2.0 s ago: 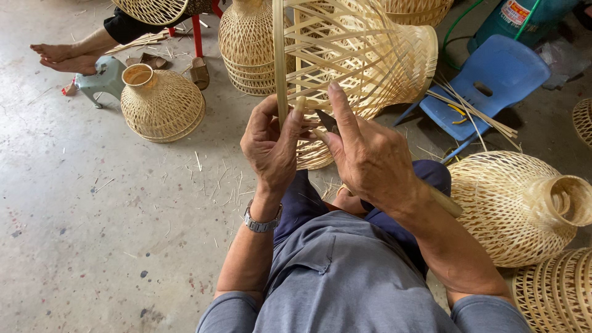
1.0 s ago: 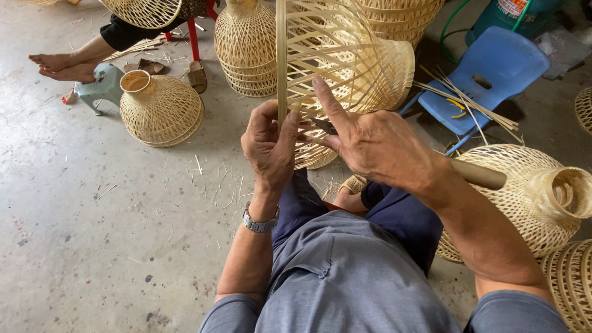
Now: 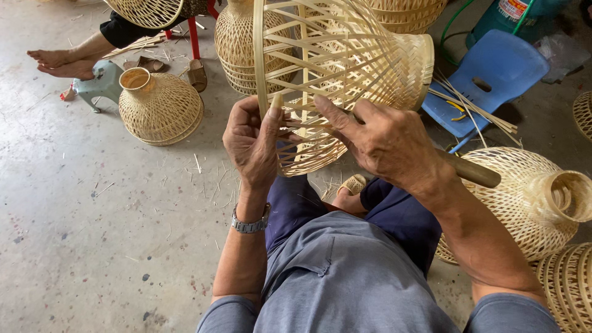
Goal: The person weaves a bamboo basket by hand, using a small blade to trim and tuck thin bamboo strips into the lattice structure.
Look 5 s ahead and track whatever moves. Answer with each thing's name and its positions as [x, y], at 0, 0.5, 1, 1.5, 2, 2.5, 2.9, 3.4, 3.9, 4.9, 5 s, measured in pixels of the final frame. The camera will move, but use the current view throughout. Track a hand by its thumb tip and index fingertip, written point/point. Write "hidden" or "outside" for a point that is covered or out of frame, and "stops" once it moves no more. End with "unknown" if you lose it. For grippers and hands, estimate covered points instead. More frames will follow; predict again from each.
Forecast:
woven bamboo basket: [335, 74] [340, 86] [335, 94] [341, 79] [336, 75] [326, 87] [332, 98] [334, 100] [326, 107] [334, 87] [338, 84]
wooden-handled knife: [421, 148] [425, 141] [478, 125] [404, 141] [399, 137] [461, 123] [458, 128] [455, 136] [479, 125] [486, 68] [487, 63]
left hand: [274, 107]/[273, 100] [276, 104]/[277, 98] [289, 106]/[289, 103] [274, 105]/[275, 97] [262, 99]/[262, 88] [249, 59]/[253, 53] [263, 49]/[270, 41] [268, 46]/[274, 38] [278, 55]/[284, 48] [240, 62]/[245, 51] [238, 65]/[242, 54]
right hand: [344, 130]/[318, 97] [351, 123]/[322, 109] [362, 122]/[339, 106] [358, 129]/[353, 96] [354, 121]/[352, 87] [369, 134]/[356, 65] [361, 144]/[341, 79] [352, 148]/[329, 95] [356, 128]/[331, 102] [463, 72]/[487, 47] [473, 66]/[496, 43]

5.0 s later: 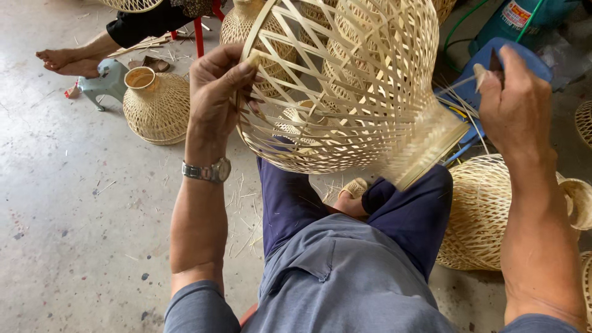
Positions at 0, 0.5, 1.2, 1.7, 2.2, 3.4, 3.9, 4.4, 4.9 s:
woven bamboo basket: [347, 85] [355, 70] [348, 69] [351, 71] [348, 69] [344, 70] [343, 73] [337, 67] [373, 79]
wooden-handled knife: [497, 69] [403, 148] [398, 166] [386, 172] [380, 167] [370, 167] [383, 171] [482, 149] [485, 89]
left hand: [249, 63]/[253, 52] [251, 68]/[258, 57] [255, 77]/[258, 65] [256, 78]/[261, 66] [258, 81]/[261, 69] [262, 85]/[266, 71] [261, 85]/[266, 73] [234, 83]/[237, 70] [260, 89]/[263, 77]
right hand: [482, 72]/[506, 49] [377, 126]/[401, 77] [356, 107]/[390, 53] [333, 131]/[363, 69] [330, 129]/[358, 68] [318, 136]/[340, 77] [337, 121]/[343, 79] [476, 80]/[511, 42] [439, 89]/[466, 81]

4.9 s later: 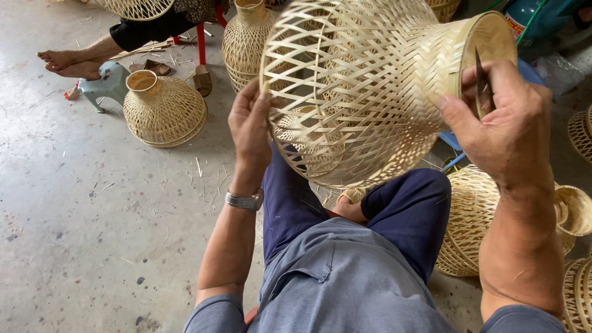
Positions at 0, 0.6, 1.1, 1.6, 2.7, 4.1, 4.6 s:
woven bamboo basket: [375, 85] [388, 90] [383, 85] [374, 79] [388, 76] [362, 72] [360, 75]
wooden-handled knife: [484, 97] [465, 105] [468, 102] [483, 124] [502, 145] [444, 155] [442, 160]
left hand: [263, 92]/[266, 80] [331, 118]/[325, 109] [320, 114]/[316, 103] [263, 92]/[260, 74] [282, 94]/[279, 80] [286, 100]/[287, 86] [284, 102]/[285, 89]
right hand: [439, 96]/[466, 89] [428, 106]/[453, 92] [434, 104]/[459, 96] [441, 116]/[465, 112] [475, 111]/[485, 106] [378, 134]/[390, 92] [354, 125]/[351, 80]

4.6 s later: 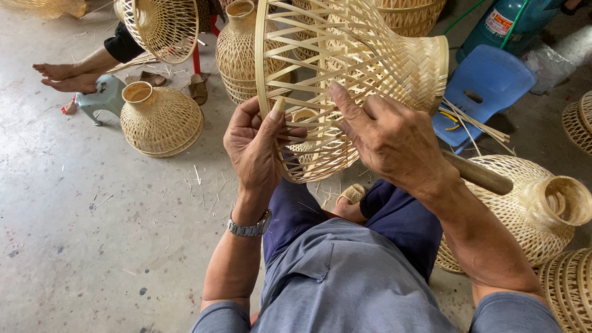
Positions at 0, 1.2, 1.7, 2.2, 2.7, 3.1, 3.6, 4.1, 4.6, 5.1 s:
woven bamboo basket: [344, 79] [341, 83] [349, 88] [348, 82] [341, 90] [343, 96] [335, 114] [336, 130] [336, 132] [337, 142]
wooden-handled knife: [430, 155] [418, 151] [417, 146] [408, 135] [457, 134] [459, 137] [476, 127] [470, 140] [462, 152] [519, 135]
left hand: [272, 109]/[274, 97] [271, 111]/[272, 99] [273, 112]/[276, 100] [269, 104]/[270, 88] [269, 62]/[270, 21] [280, 55]/[288, 17] [292, 63]/[302, 34] [289, 69]/[302, 46] [289, 69]/[304, 46] [287, 79]/[301, 60]
right hand: [343, 127]/[335, 84] [350, 120]/[322, 96] [349, 135]/[332, 108] [372, 118]/[365, 89] [375, 138]/[366, 73] [370, 141]/[348, 96] [374, 125]/[336, 113] [369, 136]/[337, 121] [371, 142]/[338, 121] [427, 72]/[415, 51]

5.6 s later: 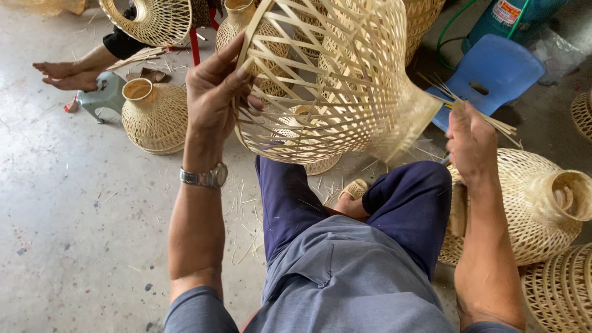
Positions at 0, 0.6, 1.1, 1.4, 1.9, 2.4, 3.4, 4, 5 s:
woven bamboo basket: [333, 79] [376, 67] [372, 76] [371, 77] [364, 74] [356, 72] [362, 88] [344, 89] [341, 127]
wooden-handled knife: [460, 185] [490, 122] [483, 121] [484, 122] [464, 139] [423, 161] [447, 157] [457, 145] [481, 147]
left hand: [247, 71]/[247, 44] [266, 101]/[277, 92] [268, 104]/[275, 88] [275, 103]/[284, 88] [282, 112]/[285, 96] [283, 112]/[284, 97] [277, 108]/[285, 97] [260, 66]/[259, 39] [298, 64]/[310, 47]
right hand: [452, 111]/[451, 121] [463, 83]/[474, 76] [461, 83]/[471, 72] [460, 84]/[469, 76] [461, 103]/[473, 66] [349, 134]/[365, 81] [373, 131]/[365, 107] [387, 136]/[392, 75] [372, 148]/[341, 127]

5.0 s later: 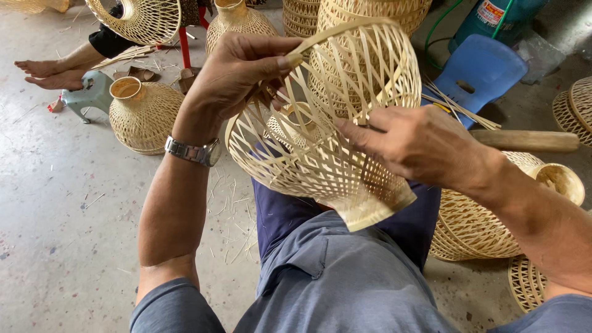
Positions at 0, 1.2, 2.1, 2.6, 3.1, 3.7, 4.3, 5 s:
woven bamboo basket: [331, 120] [330, 133] [330, 81] [329, 83] [320, 68] [345, 53] [342, 55] [363, 63]
wooden-handled knife: [467, 137] [469, 131] [405, 152] [423, 149] [445, 147] [441, 82] [457, 103] [478, 70]
left hand: [288, 56]/[299, 40] [289, 74]/[300, 61] [271, 57]/[271, 35] [259, 58]/[261, 37] [226, 70]/[225, 47] [232, 95]/[241, 81] [249, 105]/[258, 98] [266, 106]/[271, 95]
right hand: [363, 141]/[332, 120] [355, 141]/[335, 116] [330, 128]/[344, 74] [362, 109]/[343, 84] [445, 78]/[436, 87] [412, 72]/[421, 71] [411, 71]/[426, 70] [440, 53]/[448, 50]

